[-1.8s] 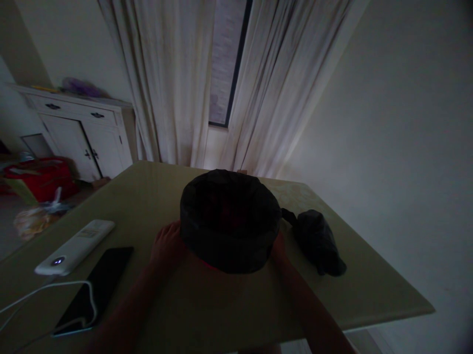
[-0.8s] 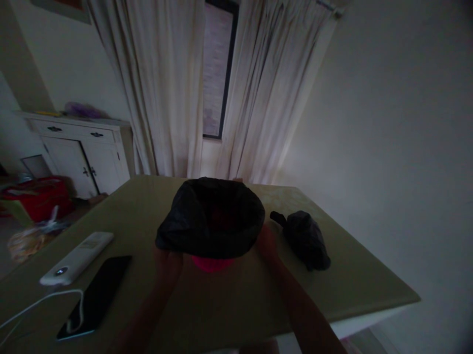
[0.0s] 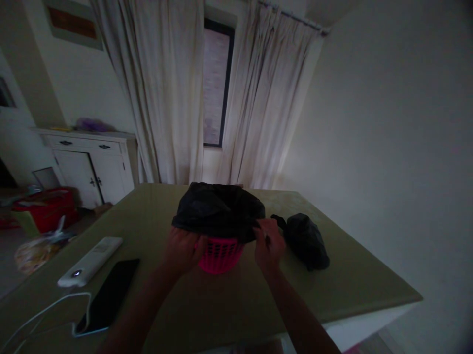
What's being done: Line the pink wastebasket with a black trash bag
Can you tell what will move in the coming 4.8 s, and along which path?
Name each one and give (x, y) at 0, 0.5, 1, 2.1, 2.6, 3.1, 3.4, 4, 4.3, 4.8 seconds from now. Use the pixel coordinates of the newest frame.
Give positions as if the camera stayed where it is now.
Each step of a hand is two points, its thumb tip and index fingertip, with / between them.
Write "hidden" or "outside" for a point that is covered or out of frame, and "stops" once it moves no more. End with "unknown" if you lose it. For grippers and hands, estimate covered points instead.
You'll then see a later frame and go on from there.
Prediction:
pink plastic wastebasket: (219, 252) (214, 250) (215, 237) (215, 236) (215, 235) (215, 235) (215, 236) (214, 254) stops
empty black trash bag: (220, 211) (227, 192) (289, 170) (299, 188) (269, 210) (266, 240) stops
black trash bag with contents: (305, 240) (305, 240) (305, 240) (305, 240) (305, 240) (320, 224) (320, 165) (218, 204) (219, 213) (221, 222)
left hand: (202, 235)/(200, 240) (195, 243)/(196, 254) (197, 239)/(196, 252) (197, 239)/(198, 251) (197, 239)/(199, 251) (197, 238)/(199, 251) (189, 237)/(200, 240) (213, 190)/(210, 193) (197, 189)/(188, 172) (212, 200)/(210, 197)
right hand: (256, 223)/(251, 222) (282, 148)/(276, 155) (354, 131)/(342, 135) (324, 151)/(313, 151) (316, 210)/(312, 210) (333, 222)/(330, 220) (353, 166)/(352, 158) (237, 177)/(232, 168) (232, 192)/(225, 186) (219, 205)/(213, 194)

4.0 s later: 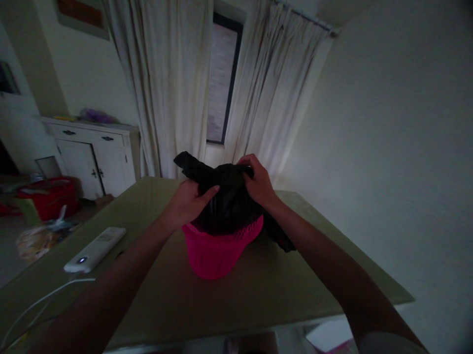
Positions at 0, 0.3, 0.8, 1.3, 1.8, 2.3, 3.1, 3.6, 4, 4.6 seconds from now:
black trash bag with contents: (224, 200) (224, 208) (226, 217) (225, 218) (224, 216) (223, 217) (223, 220) (221, 218) (221, 216) (220, 214)
left hand: (219, 185)/(216, 189) (203, 184)/(195, 167) (216, 196)/(214, 193) (211, 193)/(213, 193) (212, 200)/(213, 195) (208, 197)/(210, 194) (220, 200)/(219, 194) (206, 197)/(215, 198) (204, 186)/(201, 190) (205, 187)/(206, 186)
right hand: (243, 174)/(238, 165) (236, 189)/(230, 182) (223, 200)/(218, 190) (229, 194)/(231, 197) (228, 192)/(228, 188) (230, 188)/(229, 191) (221, 204)/(219, 195) (227, 202)/(227, 199) (229, 201)/(228, 193) (228, 199)/(217, 186)

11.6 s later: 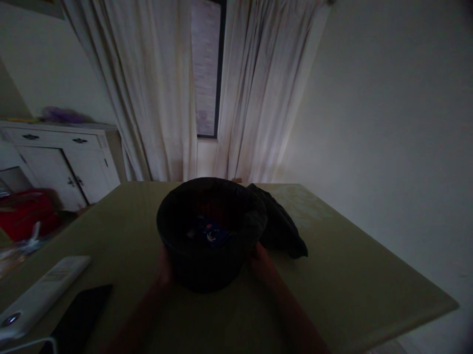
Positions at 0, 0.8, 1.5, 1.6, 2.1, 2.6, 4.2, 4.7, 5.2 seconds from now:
right hand: (243, 251)/(240, 235) (258, 241)/(255, 229) (246, 250)/(241, 240) (246, 251)/(240, 240) (246, 251)/(239, 240) (246, 251)/(239, 240) (245, 251)/(239, 240) (246, 253)/(238, 236) (253, 243)/(253, 232)

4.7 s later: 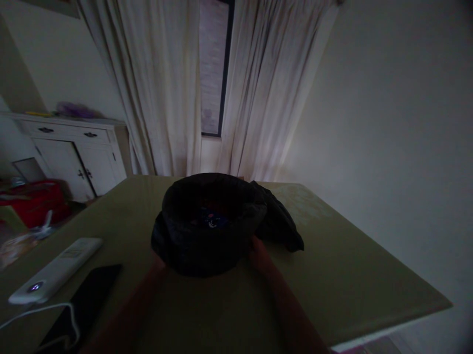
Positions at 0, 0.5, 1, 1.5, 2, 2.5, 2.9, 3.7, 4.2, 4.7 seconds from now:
pink plastic wastebasket: hidden (209, 273) (209, 273) (208, 277) (215, 282) (218, 286) (212, 291) (208, 294) (208, 298) (208, 298)
black trash bag with contents: (210, 224) (206, 222) (215, 220) (218, 226) (225, 230) (222, 230) (227, 228) (224, 230) (228, 221) (214, 278)
left hand: (176, 244)/(178, 224) (169, 230)/(166, 215) (178, 221)/(182, 218) (180, 218)/(176, 233) (185, 229)/(182, 244) (184, 233)/(180, 249) (194, 239)/(191, 255) (197, 239)/(193, 255) (175, 225)/(177, 231) (172, 200)/(157, 180)
right hand: (245, 245)/(238, 229) (251, 235)/(252, 225) (253, 229)/(253, 221) (249, 246)/(262, 216) (286, 222)/(276, 219) (279, 208)/(268, 198) (275, 194)/(273, 192) (259, 181)/(258, 172) (311, 151)/(312, 142) (205, 239)/(195, 180)

